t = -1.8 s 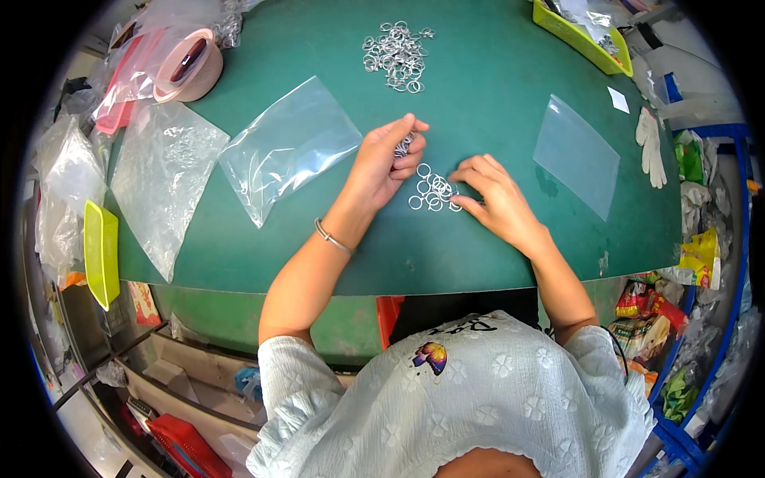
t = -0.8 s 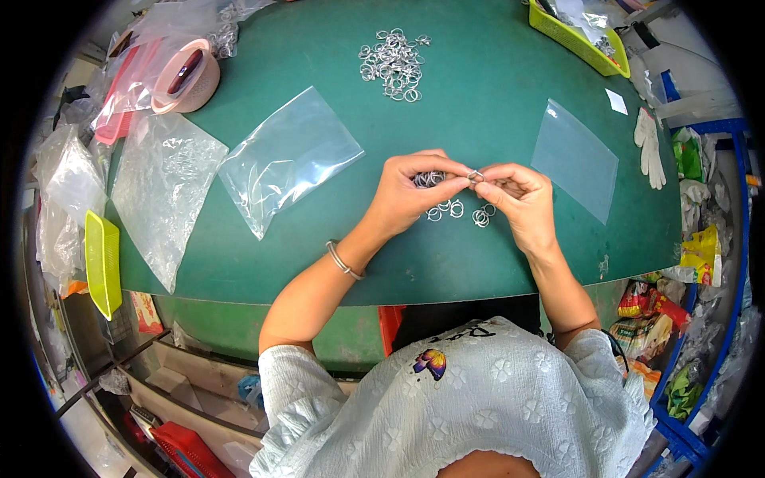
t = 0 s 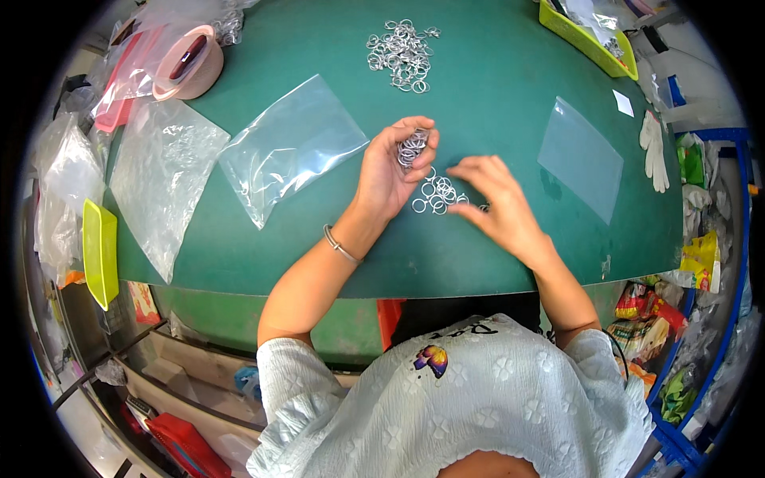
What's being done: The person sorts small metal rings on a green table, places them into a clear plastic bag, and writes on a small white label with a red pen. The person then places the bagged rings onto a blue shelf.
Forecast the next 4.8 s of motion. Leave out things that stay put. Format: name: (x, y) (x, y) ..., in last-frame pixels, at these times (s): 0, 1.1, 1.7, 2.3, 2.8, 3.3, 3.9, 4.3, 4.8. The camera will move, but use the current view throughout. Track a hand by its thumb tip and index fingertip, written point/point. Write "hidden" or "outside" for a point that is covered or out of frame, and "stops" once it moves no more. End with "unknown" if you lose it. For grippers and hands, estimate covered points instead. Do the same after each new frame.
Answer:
bunch of small metal rings: (411, 148) (426, 159) (425, 154) (424, 165) (430, 166) (434, 176) (428, 163) (432, 162) (417, 161)
left hand: (409, 122)/(428, 129) (443, 145)/(453, 143) (453, 148)/(459, 151) (433, 134)/(443, 147) (465, 169)/(463, 157) (449, 153)/(459, 155) (456, 159)/(459, 159) (459, 161)/(461, 161) (423, 139)/(437, 138)
right hand: (456, 208)/(454, 172) (482, 158)/(470, 151) (472, 164)/(470, 152) (451, 199)/(449, 186) (474, 164)/(465, 160) (489, 157)/(474, 154) (490, 152)/(470, 155) (485, 153)/(472, 157) (452, 201)/(450, 177)

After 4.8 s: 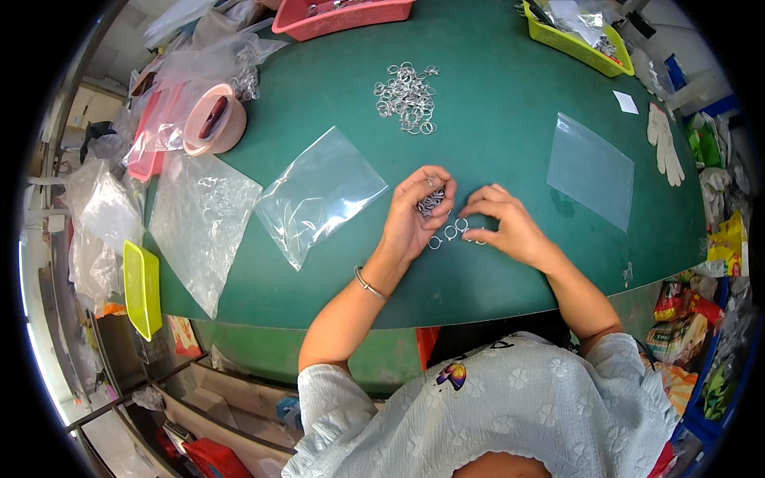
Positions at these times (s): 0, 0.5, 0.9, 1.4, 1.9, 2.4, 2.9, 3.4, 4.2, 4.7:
left hand: (433, 180)/(445, 177) (455, 183)/(461, 191) (462, 192)/(462, 195) (432, 174)/(439, 184) (446, 181)/(451, 185) (466, 196)/(464, 196) (444, 185)/(451, 182) (451, 188)/(459, 189) (469, 198)/(472, 195) (454, 185)/(463, 186)
right hand: (469, 232)/(464, 210) (479, 202)/(476, 195) (479, 197)/(473, 188) (478, 239)/(477, 223) (484, 197)/(478, 196) (483, 193)/(474, 195) (483, 240)/(479, 224) (487, 219)/(491, 212) (489, 200)/(482, 192) (489, 216)/(488, 205)

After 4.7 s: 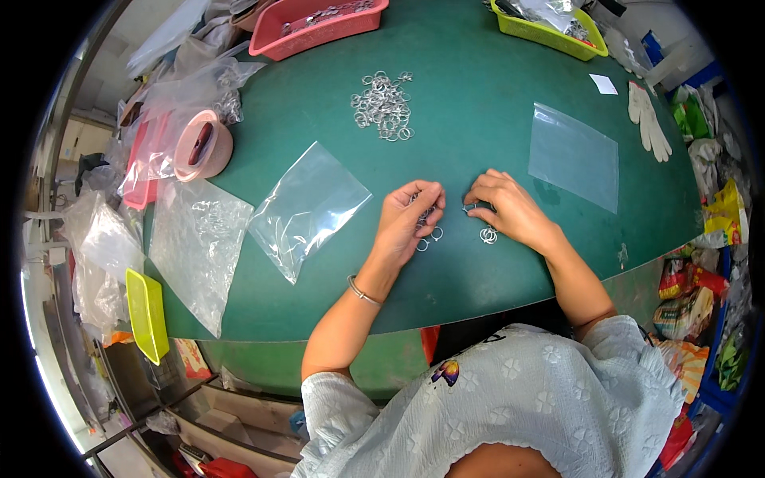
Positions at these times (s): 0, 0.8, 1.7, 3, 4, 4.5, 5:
bunch of small metal rings: (424, 213) hidden hidden (435, 182) (440, 185) (426, 201) (428, 211)
left hand: (434, 186)/(444, 186) (440, 189)/(449, 178) (483, 164)/(472, 160) (442, 153)/(451, 171) (446, 157)/(458, 171) (452, 193)/(457, 197) (447, 195)/(454, 197)
right hand: (475, 212)/(472, 202) (506, 201)/(506, 188) (478, 145)/(481, 135) (459, 232)/(447, 221) (477, 210)/(477, 206) (472, 190)/(469, 184) (491, 224)/(487, 201)

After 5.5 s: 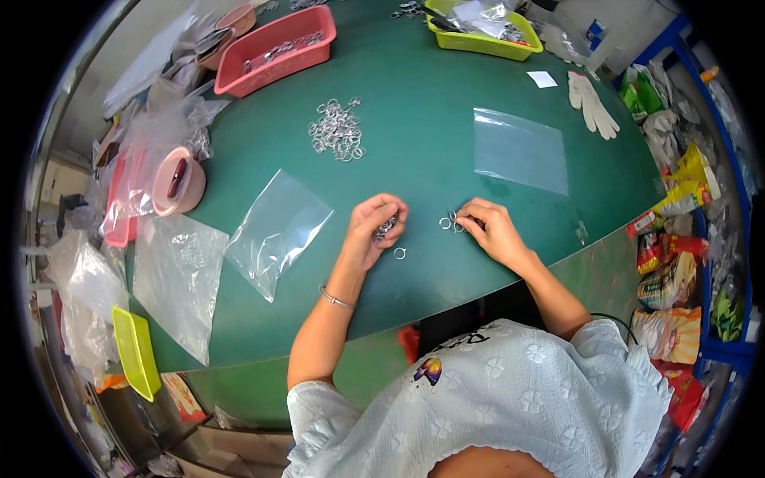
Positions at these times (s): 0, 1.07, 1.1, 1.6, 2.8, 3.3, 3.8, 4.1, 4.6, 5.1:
bunch of small metal rings: (386, 226) (436, 279) (440, 281) (445, 273) (450, 286) (438, 277) (443, 275) (425, 243) (390, 205) (376, 199)
small silver ring: hidden (471, 233) (471, 233) (471, 233) (463, 231) (461, 249) hidden hidden hidden hidden
left hand: (393, 205)/(401, 207) (437, 259)/(445, 262) (438, 259)/(447, 263) (462, 259)/(463, 257) (447, 263)/(458, 259) (452, 260)/(454, 250) (446, 255)/(453, 245) (425, 216)/(435, 215) (388, 181)/(396, 179) (388, 181)/(396, 180)
right hand: (461, 220)/(461, 218) (483, 236)/(477, 233) (482, 239)/(476, 235) (471, 249)/(467, 246) (462, 237)/(462, 227) (461, 242)/(457, 242) (466, 238)/(462, 238) (472, 199)/(466, 198) (416, 66)/(415, 54) (401, 46)/(401, 45)

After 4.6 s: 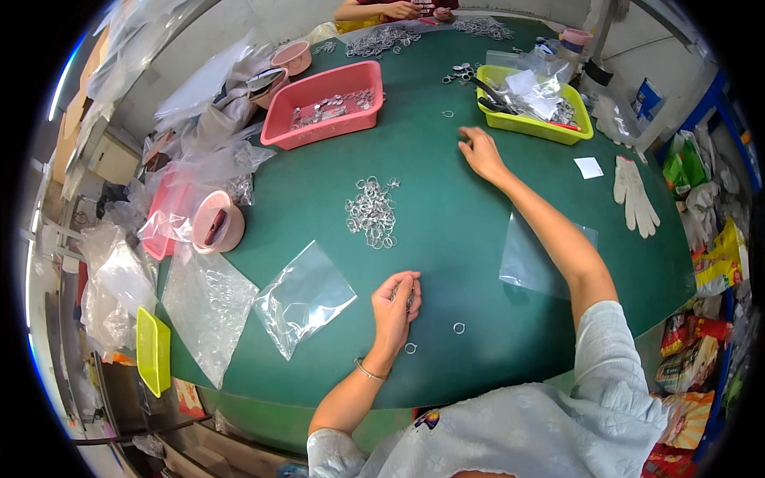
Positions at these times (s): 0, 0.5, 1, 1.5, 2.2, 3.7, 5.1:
bunch of small metal rings: (409, 301) (396, 293) (397, 288) hidden hidden hidden (429, 395)
small silver ring: (448, 114) (440, 114) (468, 203) (620, 220) hidden hidden (619, 227)
left hand: (410, 278)/(419, 276) (411, 278)/(419, 276) (410, 275)/(417, 273) (393, 308)/(400, 302) (413, 418)/(420, 411) (386, 433)/(391, 428) (436, 384)/(441, 375)
right hand: (459, 146)/(459, 131) (447, 117)/(448, 116) (475, 196)/(466, 201) (610, 210)/(609, 213) (477, 314)/(459, 291) (448, 285)/(449, 275) (447, 344)/(449, 325)

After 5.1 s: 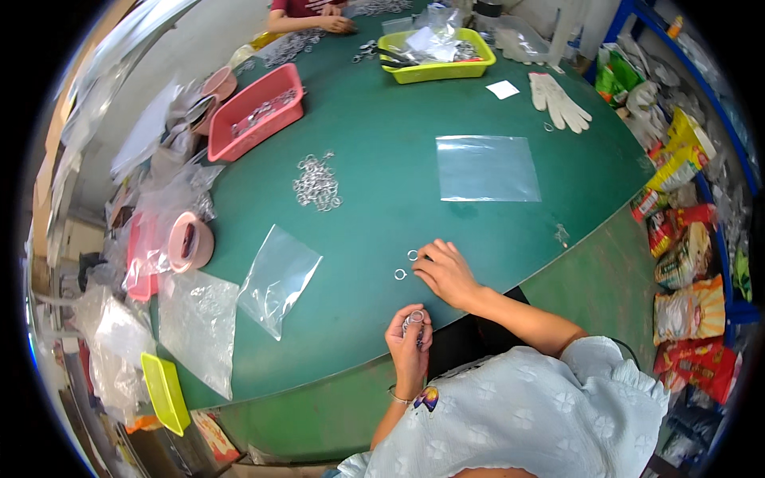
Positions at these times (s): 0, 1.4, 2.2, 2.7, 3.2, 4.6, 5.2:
bunch of small metal rings: (415, 327) (424, 331) (414, 326) (404, 328) (406, 330) (397, 268) (397, 268)
small silver ring: (412, 255) (412, 255) (412, 255) (411, 254) (410, 255) (440, 230) (460, 220)
left hand: (418, 314)/(420, 305) (428, 315)/(435, 308) (393, 297)/(409, 296) (387, 308)/(399, 302) (391, 309)/(400, 300) (355, 268)/(368, 248) (414, 314)/(416, 304)
right hand: (417, 276)/(412, 257) (429, 303)/(421, 301) (419, 317)/(406, 316) (406, 271)/(405, 263) (407, 266)/(405, 259) (447, 251)/(438, 249) (462, 224)/(466, 216)

